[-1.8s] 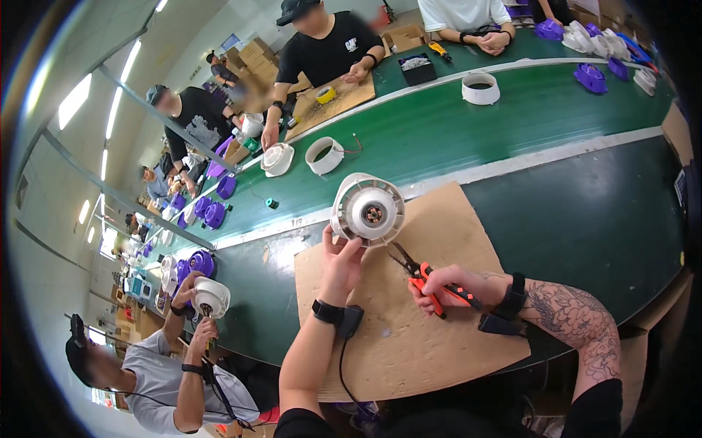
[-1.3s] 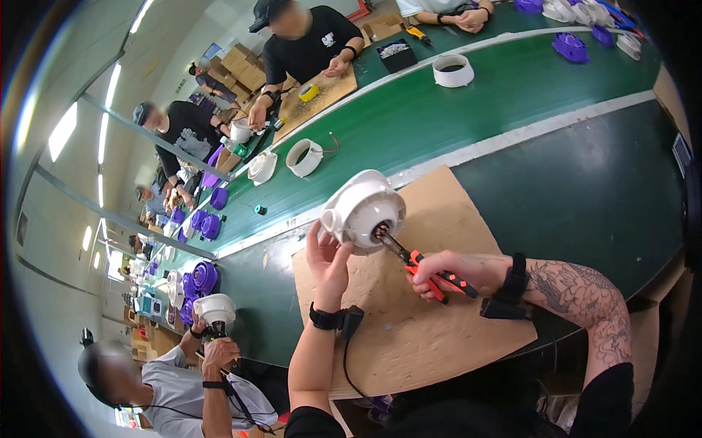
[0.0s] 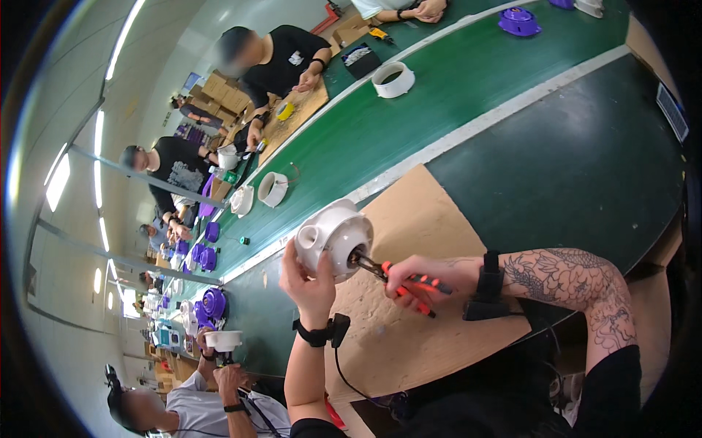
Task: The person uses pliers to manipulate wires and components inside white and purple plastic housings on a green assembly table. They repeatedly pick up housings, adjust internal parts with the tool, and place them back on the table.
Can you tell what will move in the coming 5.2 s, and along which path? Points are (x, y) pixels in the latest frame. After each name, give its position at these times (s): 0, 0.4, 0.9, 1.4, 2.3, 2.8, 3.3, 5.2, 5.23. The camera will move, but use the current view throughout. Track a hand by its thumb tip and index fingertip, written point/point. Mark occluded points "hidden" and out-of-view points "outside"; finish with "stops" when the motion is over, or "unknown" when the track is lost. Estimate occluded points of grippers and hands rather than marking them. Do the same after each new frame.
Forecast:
orange-handled pliers: (395, 277) (398, 271) (399, 261) (408, 257) (411, 247) (416, 243) (407, 247) (407, 225) (409, 224)
white plastic housing: (333, 239) (338, 236) (294, 234) (348, 246) (345, 244) (324, 198) (281, 190) (266, 108) (266, 108)
small motor with green circuit board: (356, 257) (358, 252) (357, 238) (366, 229) (362, 270) (349, 213) (306, 158) hidden hidden
left hand: (323, 254)/(294, 240) (328, 247)/(301, 230) (266, 236)/(269, 231) (334, 240)/(342, 233) (358, 273)/(361, 259) (351, 217)/(349, 216) (334, 167)/(322, 164) (385, 137)/(382, 135) (387, 127)/(384, 125)
right hand: (383, 284)/(401, 294) (387, 283)/(406, 285) (403, 271)/(406, 281) (415, 268)/(410, 272) (411, 252)/(410, 266) (415, 249)/(417, 263) (418, 243)/(424, 257) (402, 229)/(403, 238) (400, 232)/(399, 240)

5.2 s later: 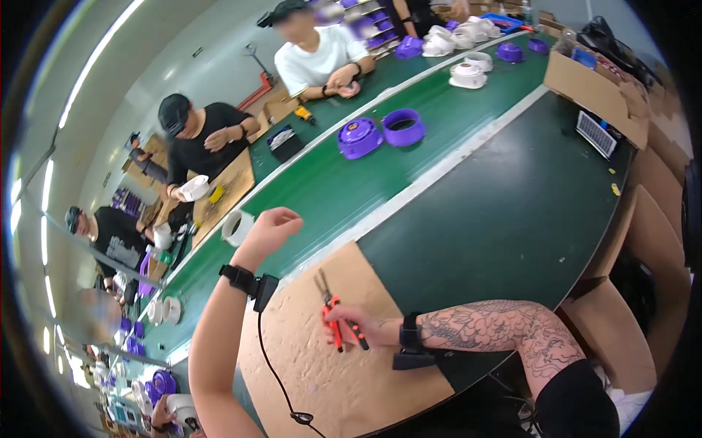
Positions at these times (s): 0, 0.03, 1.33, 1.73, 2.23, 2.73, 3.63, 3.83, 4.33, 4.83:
orange-handled pliers: (333, 310) (335, 308) (338, 304) (341, 303) (336, 308) (337, 287) (330, 312) (330, 319) (330, 323) (343, 321)
purple plastic housing: (359, 138) (359, 138) (289, 228) (289, 241) (260, 291) (249, 323) (260, 325) (269, 326) (271, 325) (260, 319)
small motor with green circuit board: (352, 128) (352, 128) (278, 219) (299, 251) (269, 297) (261, 326) (268, 326) (277, 325) (283, 325) (284, 322)
left hand: (306, 227)/(304, 224) (307, 217)/(306, 214) (280, 236)/(280, 240) (284, 252)/(266, 228) (283, 302)/(274, 288) (273, 307)/(263, 294) (261, 314)/(258, 304) (262, 314)/(261, 307) (268, 317)/(264, 308) (283, 322)/(262, 312)
right hand: (329, 314)/(331, 321) (327, 317)/(328, 323) (332, 307)/(327, 316) (337, 304)/(331, 315) (336, 314)/(327, 325) (341, 316)/(341, 283) (355, 321)/(342, 296) (355, 324)/(340, 301) (359, 324)/(340, 303) (354, 340)/(361, 325)

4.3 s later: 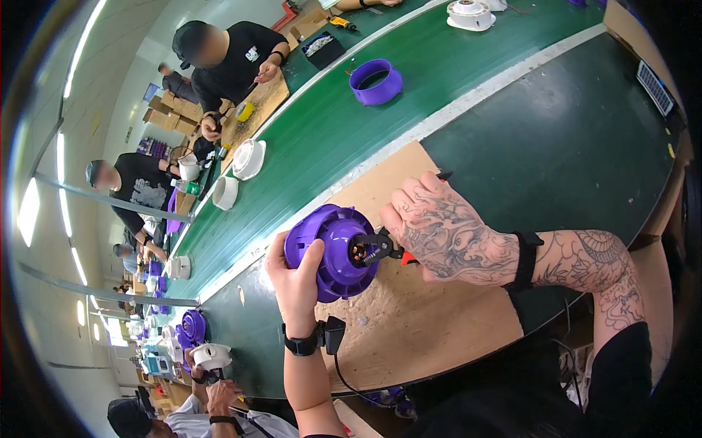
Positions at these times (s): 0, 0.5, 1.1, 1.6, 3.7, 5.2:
orange-handled pliers: (393, 247) (407, 242) (419, 199) (429, 228) (462, 222) (462, 222)
purple plastic housing: (332, 252) (328, 238) (328, 219) (299, 220) (361, 205) (438, 210)
small motor with green circuit board: (359, 251) (363, 241) (338, 201) (342, 240) hidden hidden
left hand: (315, 242)/(309, 232) (335, 247)/(307, 236) (290, 220)/(297, 216) (289, 238)/(267, 231) (361, 265)/(374, 271) (422, 266)/(441, 251)
right hand: (429, 248)/(410, 221) (422, 269)/(427, 250) (423, 228)/(424, 228) (430, 268)/(424, 262) (408, 218)/(383, 180) (454, 209)/(438, 200)

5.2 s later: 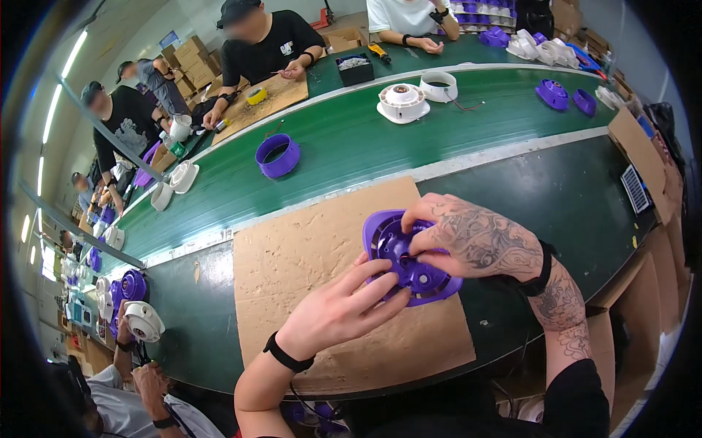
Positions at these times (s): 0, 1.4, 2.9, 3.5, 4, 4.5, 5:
orange-handled pliers: (417, 272) (417, 272) (417, 272) (417, 272) (417, 272) (449, 240) (450, 258)
purple plastic housing: (410, 257) (351, 201) (316, 144) (259, 139) stops
small motor with green circuit board: hidden (449, 240) (313, 167) (274, 176) stops
white plastic housing: (403, 103) (403, 103) (403, 103) (388, 105) (409, 116) (410, 187) (416, 186)
small motor with green circuit board: (400, 90) (400, 90) (400, 90) (389, 90) (413, 101) (424, 172) (437, 167)
left hand: (380, 303)/(403, 294) (407, 246)/(408, 236) (345, 172)/(333, 164) (361, 134)/(344, 120) (355, 156)/(345, 156) (359, 210)/(336, 194) (366, 205)/(345, 190)
right hand: (424, 260)/(413, 249) (423, 258)/(414, 237) (453, 183)/(458, 185) (454, 186)/(459, 186) (449, 214)/(458, 199) (484, 256)/(475, 225) (502, 247)/(472, 240)

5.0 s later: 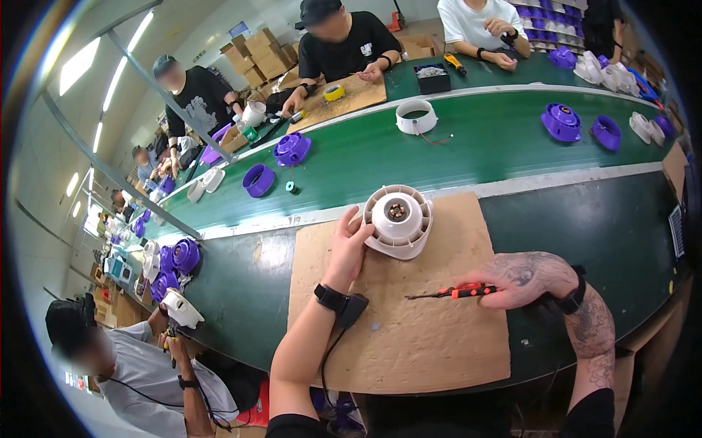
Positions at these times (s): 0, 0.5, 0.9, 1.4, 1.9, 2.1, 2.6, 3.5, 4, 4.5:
orange-handled pliers: (458, 291) (452, 266) (446, 280) (472, 238) (472, 241) (470, 250) (488, 242) (482, 257) (490, 246) (482, 248)
white plastic housing: (397, 221) (401, 219) (399, 210) (455, 209) (468, 210) (465, 213) (394, 189) (424, 190) (386, 160) (356, 146)
small motor with green circuit board: (396, 211) (400, 208) (414, 204) (576, 199) (608, 203) (608, 208) (631, 193) (611, 191) (442, 174) (420, 129)
left hand: (372, 226)/(360, 206) (373, 225)/(363, 205) (369, 221)/(353, 195) (411, 236)/(387, 197) (433, 242)/(399, 200) (432, 241)/(402, 201) (377, 209)/(344, 188) (446, 233)/(448, 216) (402, 193)/(390, 190) (395, 154)/(382, 137)
right hand: (489, 299)/(461, 283) (472, 282)/(466, 272) (469, 294)/(460, 268) (498, 260)/(501, 226) (495, 266)/(504, 235) (494, 274)/(501, 258) (506, 257)/(511, 255) (505, 266)/(493, 280) (505, 250)/(489, 268) (505, 251)/(487, 271)

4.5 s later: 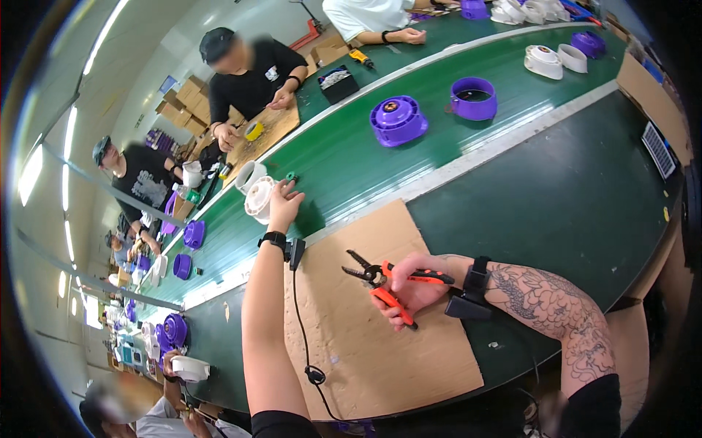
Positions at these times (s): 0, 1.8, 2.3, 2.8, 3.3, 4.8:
white plastic housing: (262, 199) (280, 119) stops
small motor with green circuit board: (291, 177) (294, 205) stops
purple plastic housing: (398, 120) (363, 241) (370, 240) (369, 242) (368, 253) (381, 263)
left hand: (303, 192)/(288, 178) (319, 265)/(302, 244) (328, 268)/(307, 252) (326, 268)/(303, 250) (318, 273)/(293, 253) (307, 232)/(290, 225)
right hand: (397, 286)/(383, 310) (392, 275)/(385, 294) (392, 278)/(384, 296) (387, 282)/(385, 294) (379, 291)/(396, 292) (382, 284)/(391, 302)

